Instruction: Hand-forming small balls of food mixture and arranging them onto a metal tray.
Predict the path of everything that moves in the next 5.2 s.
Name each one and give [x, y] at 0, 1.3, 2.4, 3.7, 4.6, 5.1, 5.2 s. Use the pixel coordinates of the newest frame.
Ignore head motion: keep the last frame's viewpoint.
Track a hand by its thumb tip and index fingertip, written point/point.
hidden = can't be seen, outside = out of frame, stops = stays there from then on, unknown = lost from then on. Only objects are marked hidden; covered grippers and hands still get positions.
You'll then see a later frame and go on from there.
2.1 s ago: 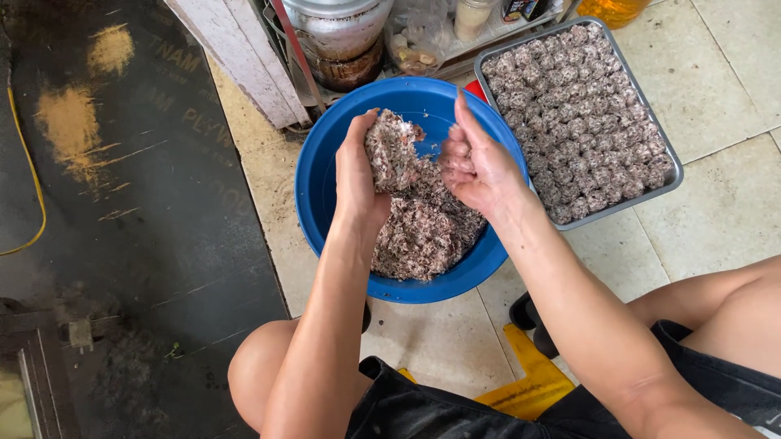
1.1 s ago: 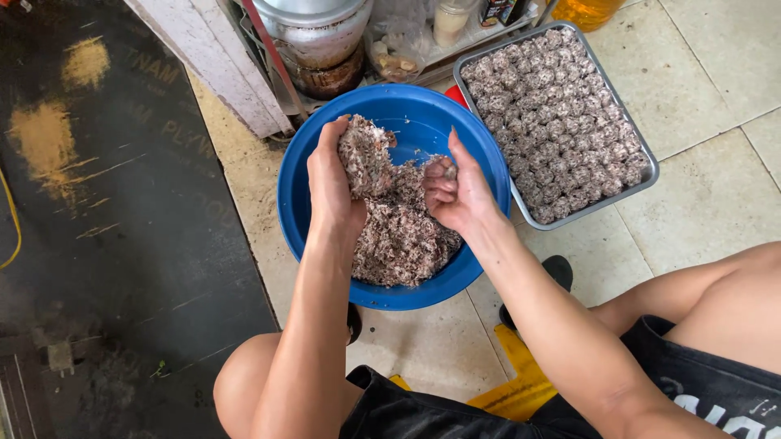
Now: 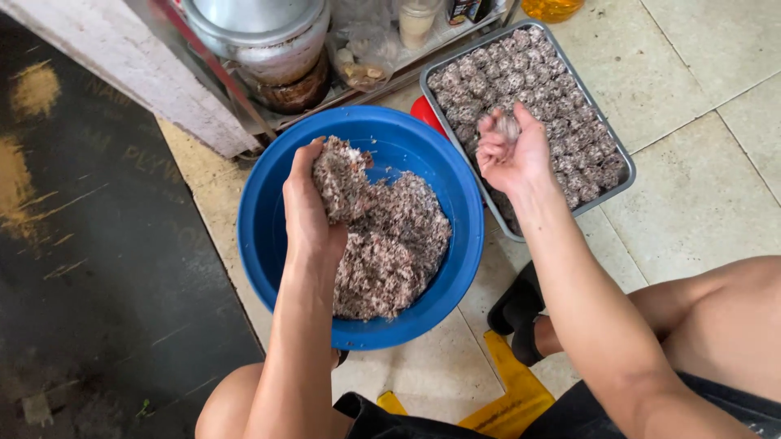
large lump of food mixture: [340, 179] [373, 197] [330, 200] stops
small speckled food ball: hidden hidden [429, 203] [428, 195] [402, 195] [425, 194] [414, 193]
left hand: [312, 142]/[338, 144] [347, 151]/[367, 143] [282, 151]/[330, 156] [292, 149]/[325, 156] [298, 149]/[328, 156] stops
right hand: [515, 103]/[500, 113] [345, 159]/[362, 175] [416, 159]/[399, 176] [422, 160]/[434, 188] [423, 157]/[397, 173] [420, 154]/[429, 185] [423, 148]/[413, 174]

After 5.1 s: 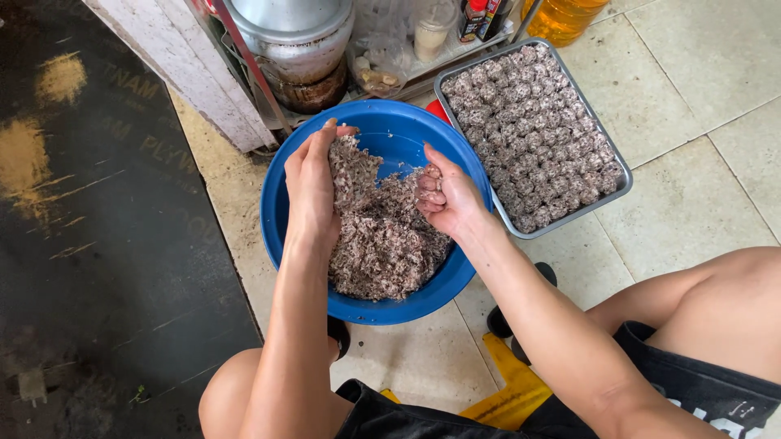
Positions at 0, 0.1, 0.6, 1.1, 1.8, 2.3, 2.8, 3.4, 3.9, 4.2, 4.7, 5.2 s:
large lump of food mixture: [351, 174] [352, 172] [362, 166] [367, 160] [369, 163] [370, 172] [346, 162] [376, 167] [372, 169] [374, 169] [342, 171] [341, 169]
small speckled food ball: [433, 182] [424, 179] [431, 151] [525, 48] hidden hidden hidden hidden hidden hidden hidden hidden
left hand: [326, 122]/[352, 133] [327, 120]/[352, 133] [337, 112]/[362, 125] [345, 107]/[369, 121] [348, 113]/[372, 126] [323, 117]/[346, 115] [305, 140]/[353, 127] [340, 143]/[377, 148] [342, 139]/[372, 136] [343, 142]/[373, 140] [307, 131]/[347, 141] [308, 128]/[348, 139]
right hand: [431, 144]/[438, 173] [435, 137]/[424, 161] [416, 114]/[432, 140] [532, 21]/[520, 39] [510, 52]/[514, 44] [396, 142]/[375, 149] [373, 132]/[364, 122] [339, 154]/[362, 158] [345, 139]/[359, 142] [352, 141]/[359, 140] [405, 134]/[401, 146] [413, 148]/[391, 154]

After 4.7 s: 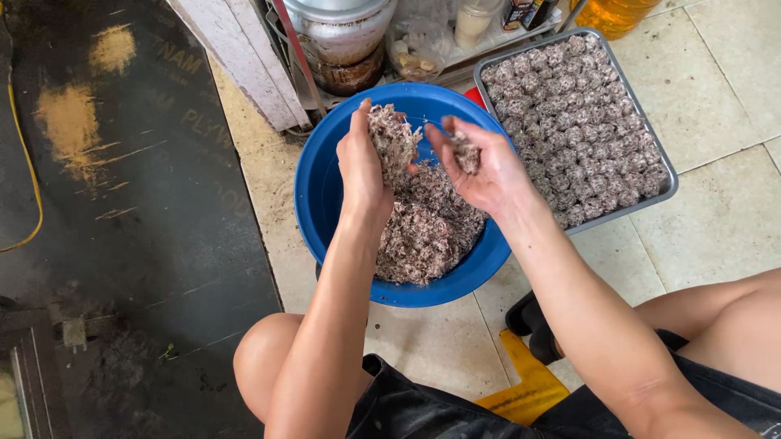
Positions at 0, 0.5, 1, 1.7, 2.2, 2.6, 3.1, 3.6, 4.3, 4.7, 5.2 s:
large lump of food mixture: [392, 144] [392, 142] [393, 139] [395, 135] [402, 131] [408, 132] [402, 123] [422, 139] [413, 160] [399, 162] [398, 157]
small speckled food ball: [464, 154] [448, 155] [465, 165] [464, 145] [537, 107] [550, 96] hidden hidden hidden hidden hidden
small speckled food ball: hidden hidden hidden hidden hidden hidden hidden hidden [435, 133] [475, 125] [458, 153]
left hand: [362, 101]/[399, 115] [363, 98]/[401, 112] [364, 95]/[401, 111] [369, 87]/[404, 104] [378, 82]/[413, 100] [390, 83]/[420, 105] [365, 76]/[416, 90] [382, 101]/[414, 125] [391, 118]/[404, 148] [373, 108]/[397, 133] [379, 105]/[401, 132]
right hand: [457, 111]/[452, 123] [462, 127]/[438, 132] [467, 121]/[467, 155] [477, 100]/[459, 123] [554, 68]/[542, 82] [547, 77]/[543, 82] [532, 89]/[536, 79] [395, 117]/[408, 131] [391, 116]/[410, 142] [492, 82]/[459, 117] [455, 117]/[448, 125]

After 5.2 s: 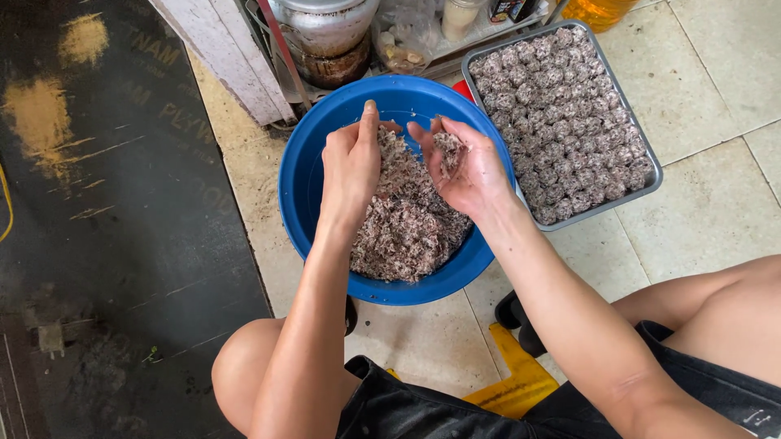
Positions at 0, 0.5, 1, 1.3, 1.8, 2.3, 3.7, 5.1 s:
large lump of food mixture: [389, 156] [397, 158] [394, 152] [383, 148] [372, 138] [379, 139] [404, 141] [379, 151]
small speckled food ball: [449, 151] [434, 128] [429, 126] [464, 149] [452, 141] [446, 144] hidden hidden
left hand: [370, 103]/[392, 130] [431, 161]/[417, 152] [423, 155]/[407, 143] [406, 150]/[398, 144] [402, 119]/[399, 132] [407, 133]/[409, 125] [389, 94]/[419, 101] [349, 96]/[395, 120]
right hand: [447, 115]/[439, 123] [464, 103]/[432, 108] [453, 108]/[428, 96] [474, 107]/[460, 124] [463, 120]/[443, 128] [465, 110]/[436, 122] [534, 53]/[531, 44] [450, 98]/[445, 124]

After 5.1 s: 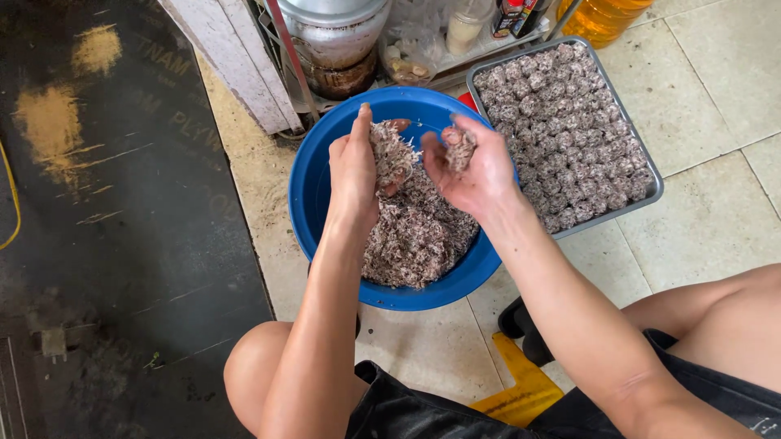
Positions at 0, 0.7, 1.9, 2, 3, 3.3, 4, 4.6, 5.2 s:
large lump of food mixture: [390, 156] [387, 150] [385, 148] [386, 148] [401, 143] [415, 149] [405, 156] [381, 157] [381, 151]
small speckled food ball: [459, 150] [435, 157] [440, 158] [452, 155] [540, 95] hidden hidden hidden hidden
small speckled food ball: hidden hidden hidden hidden hidden hidden hidden [456, 146] [443, 172]
left hand: [364, 103]/[406, 127] [359, 100]/[400, 122] [359, 97]/[399, 119] [359, 95]/[399, 119] [364, 103]/[415, 117] [384, 98]/[414, 112] [370, 115]/[402, 161] [344, 105]/[397, 132] [343, 98]/[393, 124]
right hand: [459, 106]/[454, 130] [441, 139]/[423, 143] [460, 128]/[432, 139] [466, 132]/[445, 144] [542, 101]/[545, 84] [438, 110]/[428, 112] [379, 134]/[395, 150] [475, 90]/[460, 132] [444, 136]/[451, 169]

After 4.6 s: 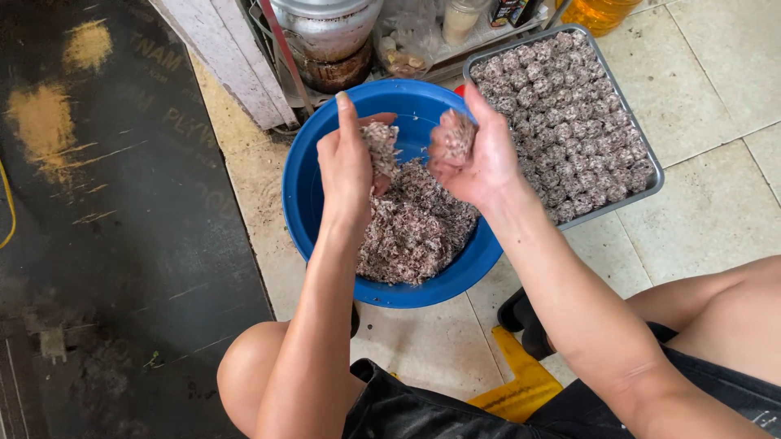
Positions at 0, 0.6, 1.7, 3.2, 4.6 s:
small speckled food ball: [456, 137] [442, 164] [439, 175] hidden hidden
small speckled food ball: hidden hidden hidden [428, 126] [442, 139]
left hand: [340, 95]/[395, 123] [339, 88]/[391, 114] [350, 79]/[401, 105] [370, 96]/[421, 111] [383, 115]/[380, 114]
right hand: [475, 79]/[459, 122] [443, 127]/[451, 161] [438, 144]/[446, 167] [403, 137]/[418, 102] [458, 115]/[435, 120]

